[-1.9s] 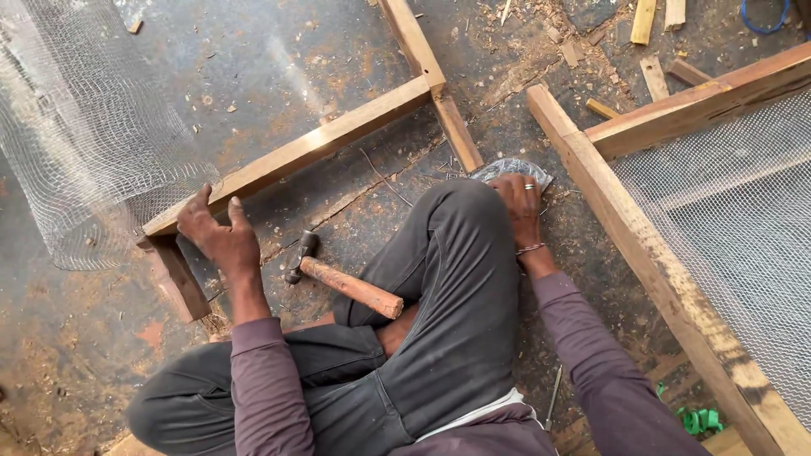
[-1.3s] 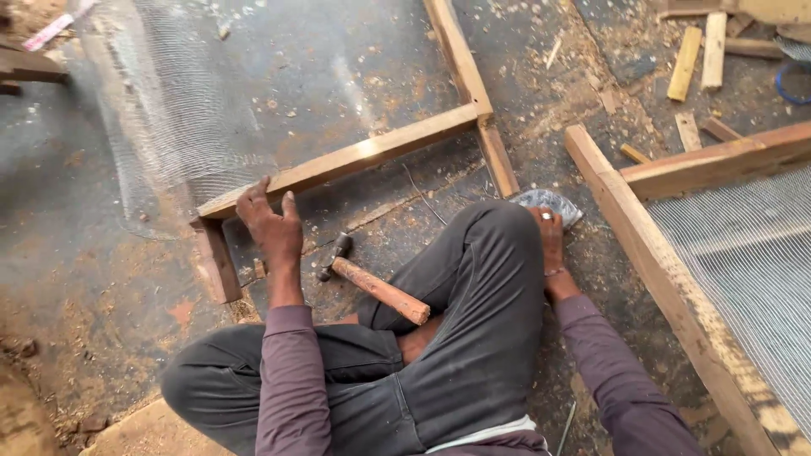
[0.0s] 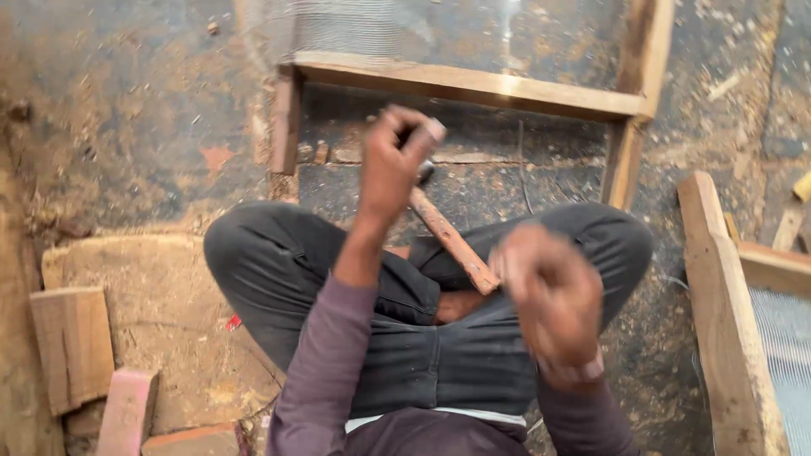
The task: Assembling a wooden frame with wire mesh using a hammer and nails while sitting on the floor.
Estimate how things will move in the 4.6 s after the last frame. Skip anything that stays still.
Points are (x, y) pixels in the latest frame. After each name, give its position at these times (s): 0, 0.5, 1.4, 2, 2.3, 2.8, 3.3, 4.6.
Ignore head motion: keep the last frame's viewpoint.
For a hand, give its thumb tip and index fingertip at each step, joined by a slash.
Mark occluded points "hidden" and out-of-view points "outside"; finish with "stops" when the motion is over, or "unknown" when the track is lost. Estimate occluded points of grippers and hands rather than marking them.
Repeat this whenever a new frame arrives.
curled wire mesh sheet: (342, 25) (342, 25) outside (456, 31) (440, 33) (427, 27) (435, 22) (434, 21)
small metal nail: hidden (427, 197) (414, 152) hidden hidden hidden (427, 57) (434, 64)
left hand: (435, 132)/(427, 129) (414, 200)/(418, 191) (421, 155)/(418, 149) (503, 117)/(509, 106) (494, 118)/(501, 104) (496, 111)/(499, 102) (432, 55)/(427, 51) (434, 62)/(433, 62)
right hand: (510, 265)/(518, 246) (433, 195)/(441, 172) outside (583, 78)/(577, 83) (587, 78)/(553, 107) (519, 93)/(520, 43) (503, 114)/(508, 63) unknown

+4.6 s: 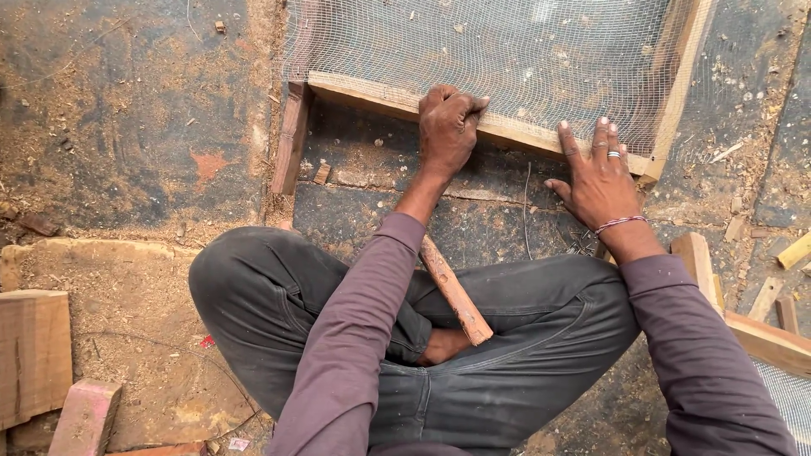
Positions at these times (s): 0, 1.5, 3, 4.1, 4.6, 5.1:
ball-peen hammer with wooden handle: (442, 272) (417, 265) (468, 159) (476, 166) (485, 177) (451, 168)
curled wire mesh sheet: (488, 61) (439, 29) (444, 26) (460, 22) (458, 24) (503, 31)
left hand: (484, 107)/(482, 107) (496, 111)/(486, 98) (499, 105)/(487, 87) (509, 132)/(495, 105) (531, 163)/(526, 110) (548, 174)/(545, 155)

